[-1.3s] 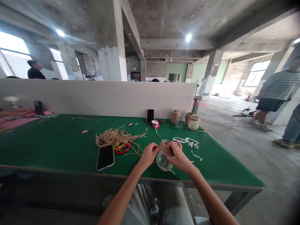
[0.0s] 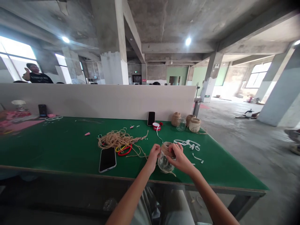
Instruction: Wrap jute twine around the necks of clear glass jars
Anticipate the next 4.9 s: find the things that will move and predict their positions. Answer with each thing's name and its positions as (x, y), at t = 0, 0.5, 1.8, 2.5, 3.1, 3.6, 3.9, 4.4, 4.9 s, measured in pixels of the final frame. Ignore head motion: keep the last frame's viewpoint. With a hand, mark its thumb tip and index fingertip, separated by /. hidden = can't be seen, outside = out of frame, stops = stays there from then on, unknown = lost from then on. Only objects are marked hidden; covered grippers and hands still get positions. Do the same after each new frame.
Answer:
left hand: (161, 146)/(160, 151) (160, 150)/(161, 152) (163, 155)/(164, 156) (163, 153)/(164, 154) (163, 153)/(164, 155) (164, 153)/(166, 156) (159, 148)/(160, 150) (150, 144)/(152, 144) (166, 152)/(165, 156)

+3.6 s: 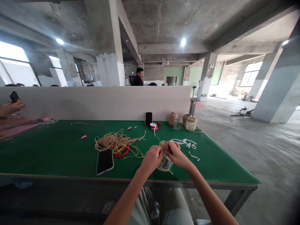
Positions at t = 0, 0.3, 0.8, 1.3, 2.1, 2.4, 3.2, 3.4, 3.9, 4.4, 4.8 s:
left hand: (161, 152)/(162, 155) (156, 147)/(157, 150) (146, 145)/(148, 144) (162, 152)/(161, 155) (160, 151)/(160, 155) (161, 151)/(161, 156) (159, 151)/(159, 155) (159, 151)/(159, 156) (160, 149)/(159, 155) (161, 148)/(160, 154) (163, 148)/(162, 142)
right hand: (168, 152)/(167, 151) (169, 152)/(169, 151) (169, 152)/(169, 151) (167, 153)/(169, 152) (173, 158)/(170, 152) (173, 159)/(169, 153) (175, 159)/(168, 154) (174, 159)/(168, 154) (174, 159)/(169, 154) stops

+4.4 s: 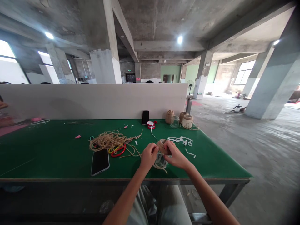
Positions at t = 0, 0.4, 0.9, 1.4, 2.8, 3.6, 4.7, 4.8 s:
clear glass jar with twine-wrapped neck: (161, 156) (160, 156) (161, 157) (161, 156) (161, 157) (162, 155) (153, 134) (153, 133)
left hand: (157, 147)/(157, 152) (159, 146)/(158, 140) (160, 148)/(166, 140) (159, 147)/(165, 142) (161, 149)/(165, 145) (157, 150)/(160, 146) (147, 129)/(147, 128) (146, 129)/(146, 128)
right hand: (167, 155)/(167, 151) (169, 156)/(167, 151) (170, 154)/(169, 149) (170, 154)/(169, 149) (165, 151)/(164, 145) (167, 166)/(166, 150) (163, 140)/(161, 139) (163, 139)/(161, 140)

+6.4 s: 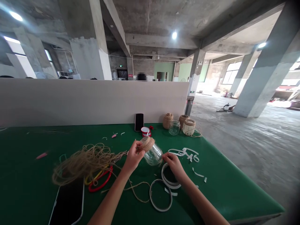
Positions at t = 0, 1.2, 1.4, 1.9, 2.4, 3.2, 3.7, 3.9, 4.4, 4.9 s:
clear glass jar with twine-wrapped neck: (151, 151) (140, 146) (143, 148) (144, 148) (146, 149) (139, 150) (141, 152) (137, 149) (136, 146) (135, 144)
short scrap of jute twine: (161, 161) (148, 156) (151, 157) (152, 152) (156, 152) (150, 152) (149, 159) (147, 154) (146, 154) (144, 153)
left hand: (144, 151)/(143, 146) (134, 146)/(132, 141) (136, 148)/(134, 143) (137, 148)/(136, 143) (140, 152)/(138, 146) (131, 148)/(131, 145) (132, 149)/(132, 146) (129, 146)/(128, 143) (129, 143)/(127, 142) (126, 142)/(124, 141)
right hand: (163, 155)/(162, 160) (153, 154)/(152, 157) (156, 156)/(154, 158) (153, 158)/(154, 164) (157, 160)/(159, 164) (168, 150)/(170, 156) (156, 162)/(156, 166) (163, 158)/(161, 163) (148, 158)/(150, 156) (151, 159)/(152, 153)

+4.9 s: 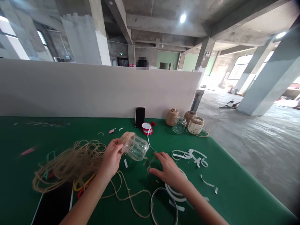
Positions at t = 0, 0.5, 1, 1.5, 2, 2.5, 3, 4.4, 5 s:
clear glass jar with twine-wrapped neck: (135, 147) (128, 143) (139, 150) (148, 154) (146, 152) (150, 147) stops
short scrap of jute twine: (146, 161) (183, 152) (184, 147) stops
long strand of jute twine: (133, 201) (133, 201) (133, 201) (133, 201) (133, 201) (133, 198) (127, 196) (122, 178) (133, 180)
tangled pile of jute twine: (74, 164) (74, 164) (74, 164) (74, 164) (74, 164) (74, 164) (74, 164) (59, 166) (75, 168)
left hand: (123, 144)/(121, 142) (116, 142)/(114, 140) (135, 149)/(135, 142) (153, 147)/(158, 140) (143, 143)/(147, 136) (130, 198)/(132, 194) (115, 197)/(121, 194) (78, 98)/(97, 112) (121, 160)/(124, 156)
right hand: (153, 165)/(154, 157) (188, 155)/(182, 154) (199, 149)/(191, 139) (159, 146)/(153, 138) (152, 145)/(148, 141) (155, 146)/(152, 146) (129, 199)/(126, 188) (176, 143)/(166, 139) (157, 116)/(154, 123)

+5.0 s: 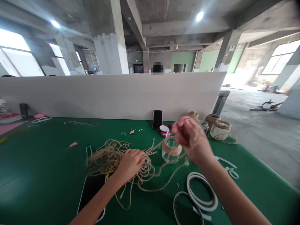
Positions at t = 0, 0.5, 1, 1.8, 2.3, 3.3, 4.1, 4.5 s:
long strand of jute twine: (166, 175) (224, 170) (252, 168) (235, 177) (225, 182) (220, 176) stops
tangled pile of jute twine: (115, 159) (115, 158) (107, 154) stops
length of jute twine: (150, 149) (150, 149) (150, 149) (150, 149) (146, 151) (145, 158) (126, 133) (131, 133)
left hand: (146, 158)/(147, 156) (117, 149)/(115, 151) (112, 134)/(104, 124) (134, 148)/(138, 149) (135, 152)/(136, 152) (131, 140)/(131, 144) unknown

